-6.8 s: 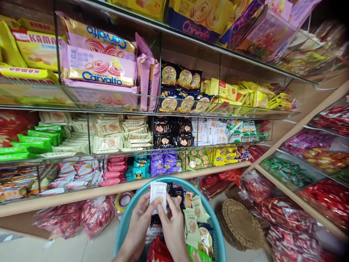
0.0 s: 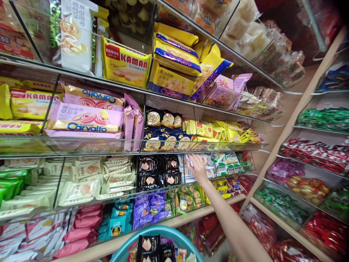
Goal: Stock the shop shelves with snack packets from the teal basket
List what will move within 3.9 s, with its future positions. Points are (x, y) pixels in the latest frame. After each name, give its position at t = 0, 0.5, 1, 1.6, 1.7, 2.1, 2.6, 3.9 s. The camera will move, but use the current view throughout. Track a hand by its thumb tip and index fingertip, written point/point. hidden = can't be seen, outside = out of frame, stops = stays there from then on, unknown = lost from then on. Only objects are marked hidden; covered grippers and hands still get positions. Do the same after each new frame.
bunch of white wafer packets: (191, 162) (190, 163) (172, 215) outside outside outside outside outside
white wafer packets with biscuit picture: hidden hidden hidden hidden hidden hidden (208, 170) outside
right hand: (188, 160)/(187, 156) (190, 164)/(188, 158) (178, 227)/(174, 213) outside/(143, 229) outside/(142, 232) (196, 193)/(197, 178) (209, 169)/(205, 167) outside

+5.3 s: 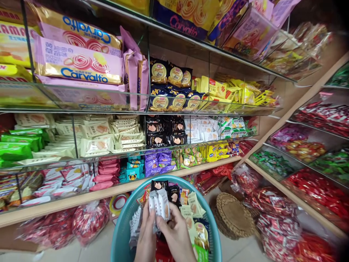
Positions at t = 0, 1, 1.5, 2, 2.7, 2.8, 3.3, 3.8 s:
bunch of white wafer packets: (154, 206) (148, 206) (137, 211) (141, 211) (143, 212) (143, 211) (138, 210) (140, 212)
white wafer packets with biscuit picture: (163, 204) (150, 205) (138, 211) (140, 210) (143, 211) (143, 211) (138, 209) (142, 216)
left hand: (151, 209)/(150, 198) (154, 206)/(150, 197) (142, 208)/(141, 204) (145, 210)/(143, 209) (145, 212)/(141, 213) (145, 211)/(142, 214) (140, 207)/(134, 216) (126, 210)/(122, 216)
right hand: (158, 215)/(159, 202) (150, 222)/(156, 197) (165, 214)/(168, 197) (165, 212)/(168, 199) (165, 214)/(165, 201) (165, 215)/(165, 202) (164, 216)/(163, 203) (163, 217)/(161, 204)

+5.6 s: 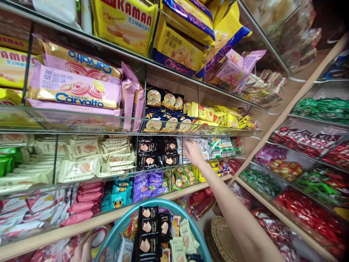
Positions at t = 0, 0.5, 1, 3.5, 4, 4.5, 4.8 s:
single white wafer packet: hidden hidden (193, 144) (202, 152) (204, 151) (208, 159) (166, 218)
right hand: (187, 148)/(182, 140) (185, 146)/(183, 143) (196, 146)/(196, 145) (205, 158)/(199, 151) (207, 158)/(200, 151) (209, 161)/(207, 158) (166, 219)/(165, 214)

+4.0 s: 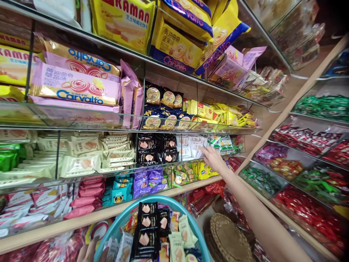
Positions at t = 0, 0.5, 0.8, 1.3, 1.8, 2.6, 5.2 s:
single white wafer packet: (203, 149) (207, 156) (164, 213) (113, 259) (107, 251) (114, 247) hidden
right hand: (206, 156)/(199, 149) (208, 159)/(206, 156) (164, 213)/(164, 208) (122, 261)/(122, 246) outside outside (203, 155)/(196, 148)

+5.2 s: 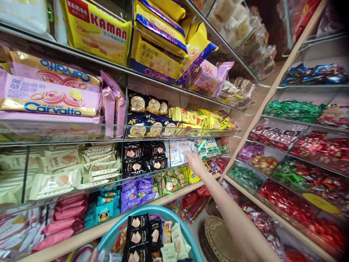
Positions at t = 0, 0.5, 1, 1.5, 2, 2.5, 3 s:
single white wafer packet: (188, 153) (190, 154) (189, 162) outside outside outside outside
right hand: (191, 160)/(185, 153) (192, 159)/(187, 154) (192, 164)/(190, 161) outside outside outside outside

